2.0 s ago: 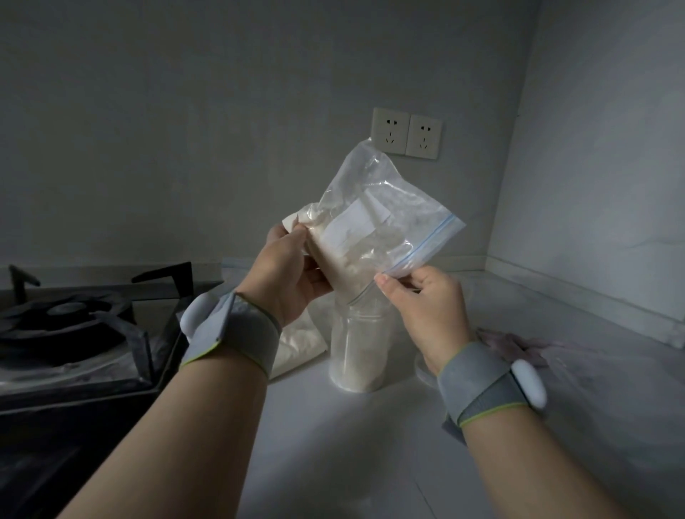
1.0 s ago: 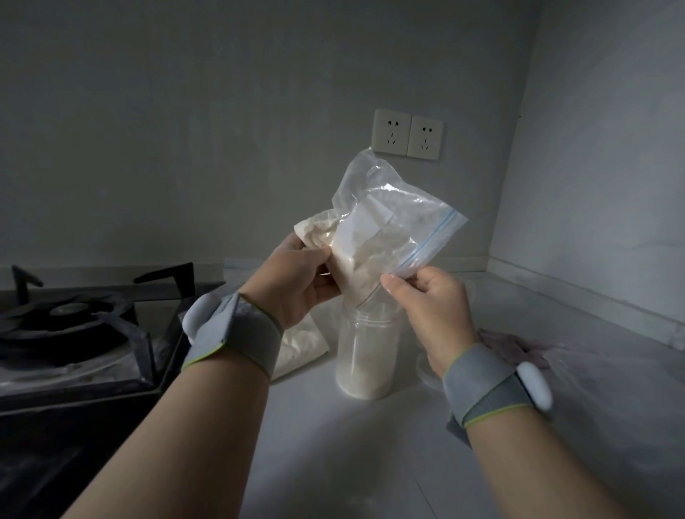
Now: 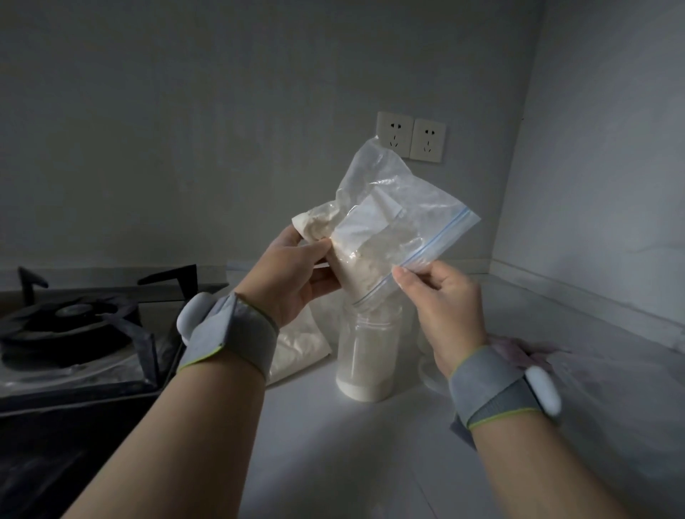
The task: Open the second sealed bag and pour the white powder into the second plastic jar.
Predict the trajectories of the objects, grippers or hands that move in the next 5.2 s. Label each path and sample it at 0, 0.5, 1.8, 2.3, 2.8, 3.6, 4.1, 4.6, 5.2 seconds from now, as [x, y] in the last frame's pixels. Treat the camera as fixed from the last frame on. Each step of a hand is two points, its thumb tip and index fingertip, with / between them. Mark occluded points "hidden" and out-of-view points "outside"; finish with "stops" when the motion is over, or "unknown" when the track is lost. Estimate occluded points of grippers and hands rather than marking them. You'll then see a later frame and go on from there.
right hand: [391, 265]/[393, 278] [384, 268]/[390, 277] [381, 274]/[384, 277] [381, 276]/[385, 285] [376, 277]/[379, 295] [382, 273]/[384, 290] [386, 266]/[391, 284] [386, 270]/[389, 286] [385, 268]/[389, 277]

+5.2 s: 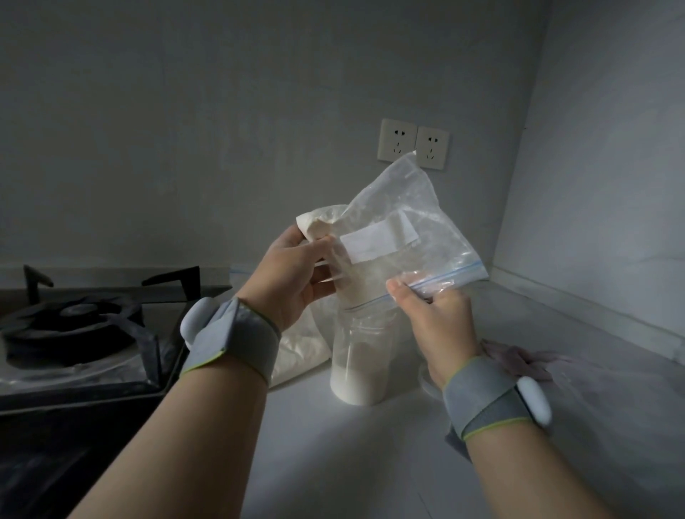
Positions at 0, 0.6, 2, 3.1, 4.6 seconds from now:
clear zip bag with white label: [390, 238] [394, 246] [399, 265] [391, 251] [396, 247]
left hand: [338, 237]/[345, 220] [340, 241]/[346, 234] [310, 214]/[320, 242] [293, 205]/[291, 201] [329, 235]/[346, 236]
right hand: [387, 274]/[391, 283] [377, 280]/[380, 292] [376, 287]/[375, 301] [372, 288]/[375, 295] [382, 280]/[383, 287]

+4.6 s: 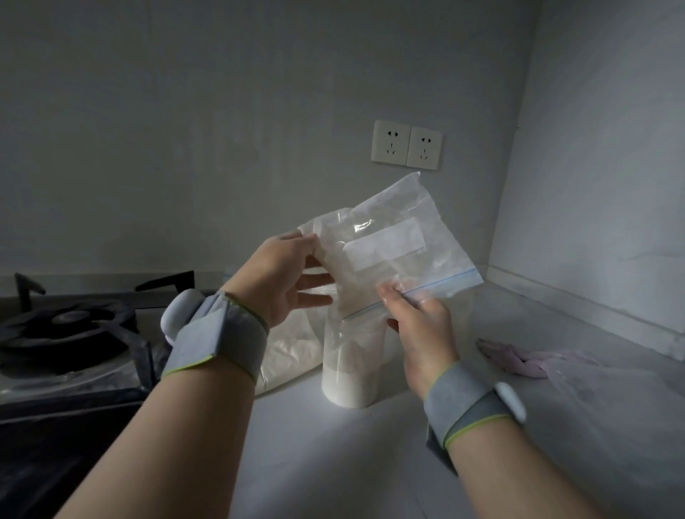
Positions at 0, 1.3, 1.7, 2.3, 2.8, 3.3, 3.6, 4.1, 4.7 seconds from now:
clear zip bag with white label: [389, 248] [386, 241] [389, 241] [392, 240] [403, 235] [406, 233] [403, 235] [398, 237] [403, 234]
left hand: [322, 237]/[339, 238] [305, 215]/[327, 215] [303, 205]/[325, 205] [328, 228]/[346, 233] [330, 219]/[346, 228] [335, 226]/[357, 238] [331, 225]/[354, 238] stops

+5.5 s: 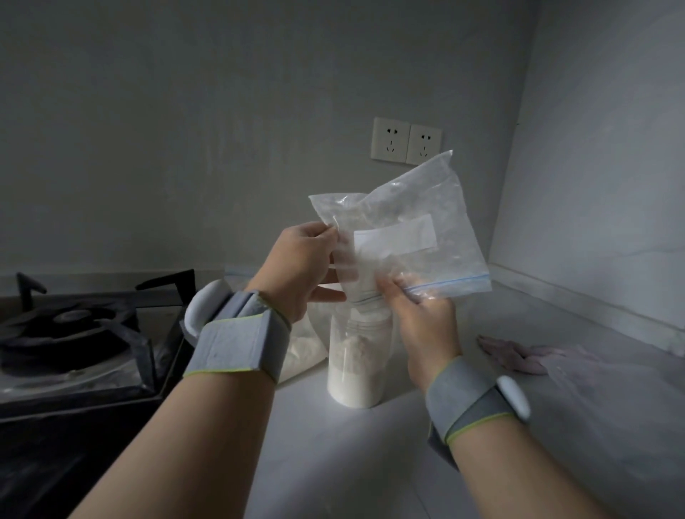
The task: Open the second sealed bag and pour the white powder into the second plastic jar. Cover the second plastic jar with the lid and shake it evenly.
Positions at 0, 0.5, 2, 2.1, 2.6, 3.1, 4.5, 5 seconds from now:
clear zip bag with white label: [400, 234] [401, 237] [398, 239] [399, 235] [404, 230] [403, 232] [469, 257] [669, 357]
clear plastic jar: [359, 360] [359, 360] [359, 360] [359, 360] [359, 360] [359, 360] [385, 378] [449, 425]
left hand: [335, 222]/[357, 239] [322, 203]/[331, 206] [349, 228]/[360, 233] [350, 228]/[361, 233] [352, 231]/[350, 236] [344, 243]/[345, 251] [414, 340]/[372, 304] [466, 363]/[401, 322]
right hand: [378, 274]/[383, 281] [377, 274]/[383, 285] [379, 275]/[379, 281] [383, 273]/[385, 279] [388, 268]/[387, 275] [372, 278]/[372, 288] [448, 271]/[452, 274] [616, 337]/[634, 354]

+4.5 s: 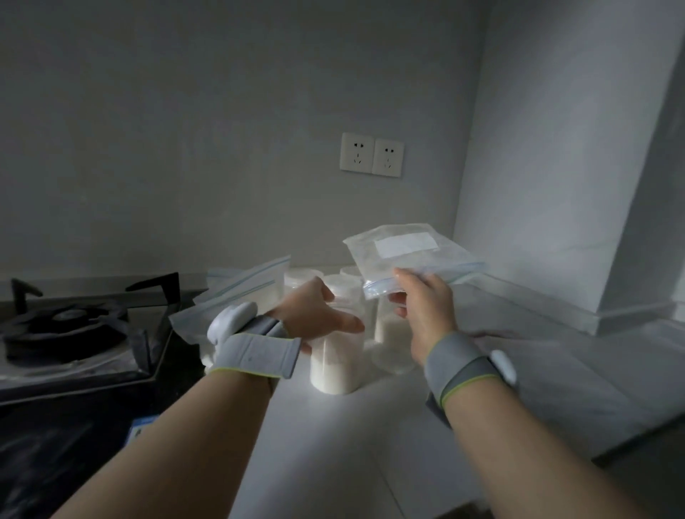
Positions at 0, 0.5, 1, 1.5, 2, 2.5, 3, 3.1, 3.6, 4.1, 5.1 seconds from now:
clear zip bag with white label: [409, 257] [553, 329] [569, 355] [549, 374] stops
clear plastic jar: [337, 351] [372, 372] [375, 380] [355, 369] [335, 339] [323, 336] [318, 336] [320, 334] [330, 331] [345, 332] [348, 330]
translucent round jar lid: [393, 360] [393, 360] [393, 360] [393, 360] [384, 360] [375, 357] [373, 310] [381, 309] [386, 312] [367, 309] [368, 306]
left hand: [366, 324]/[334, 297] [403, 339]/[356, 310] [406, 347]/[355, 315] [388, 347]/[339, 310] [367, 363]/[327, 318] [357, 359]/[316, 322] [354, 350]/[316, 315] [352, 347]/[315, 314] [347, 350]/[313, 314] [361, 358]/[331, 309] [362, 355]/[329, 311]
right hand: [392, 268]/[394, 271] [516, 316]/[525, 327] [529, 356]/[534, 359] [402, 372]/[429, 355] [370, 361]/[403, 333] [353, 364]/[378, 330] [344, 305]/[369, 294] [358, 304]/[382, 295] [372, 296]/[377, 289] [359, 302]/[360, 291] [365, 294]/[370, 303]

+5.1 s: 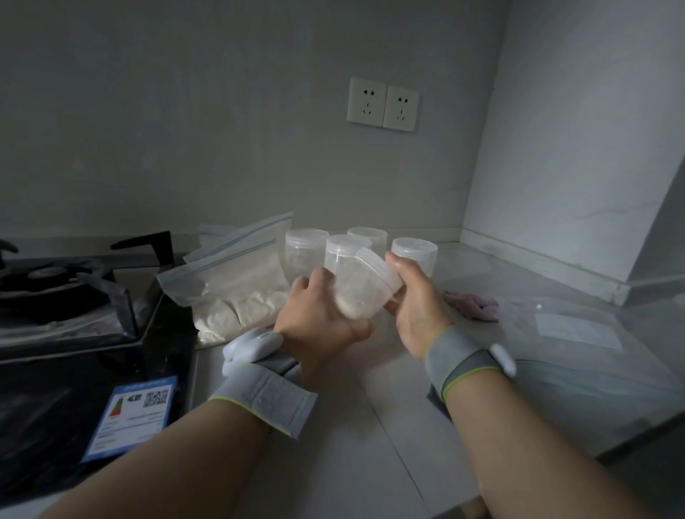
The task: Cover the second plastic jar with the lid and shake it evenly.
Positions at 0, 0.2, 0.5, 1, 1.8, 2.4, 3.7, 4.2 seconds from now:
clear plastic jar: [356, 293] [358, 294] [356, 293] [356, 293] [354, 293] [355, 293] [364, 297] [429, 306]
translucent round jar lid: [379, 268] [380, 269] [378, 268] [378, 268] [377, 269] [378, 269] [379, 267] [437, 268]
left hand: [372, 320]/[335, 272] [374, 320]/[338, 273] [372, 319]/[335, 274] [371, 319]/[335, 275] [371, 318]/[334, 276] [373, 319]/[336, 277] [395, 327]/[352, 280] [397, 336]/[363, 288]
right hand: [376, 253]/[382, 263] [372, 251]/[381, 267] [376, 253]/[384, 265] [376, 253]/[383, 263] [374, 256]/[382, 267] [377, 258]/[379, 264] [350, 268]/[381, 241] [399, 304]/[437, 294]

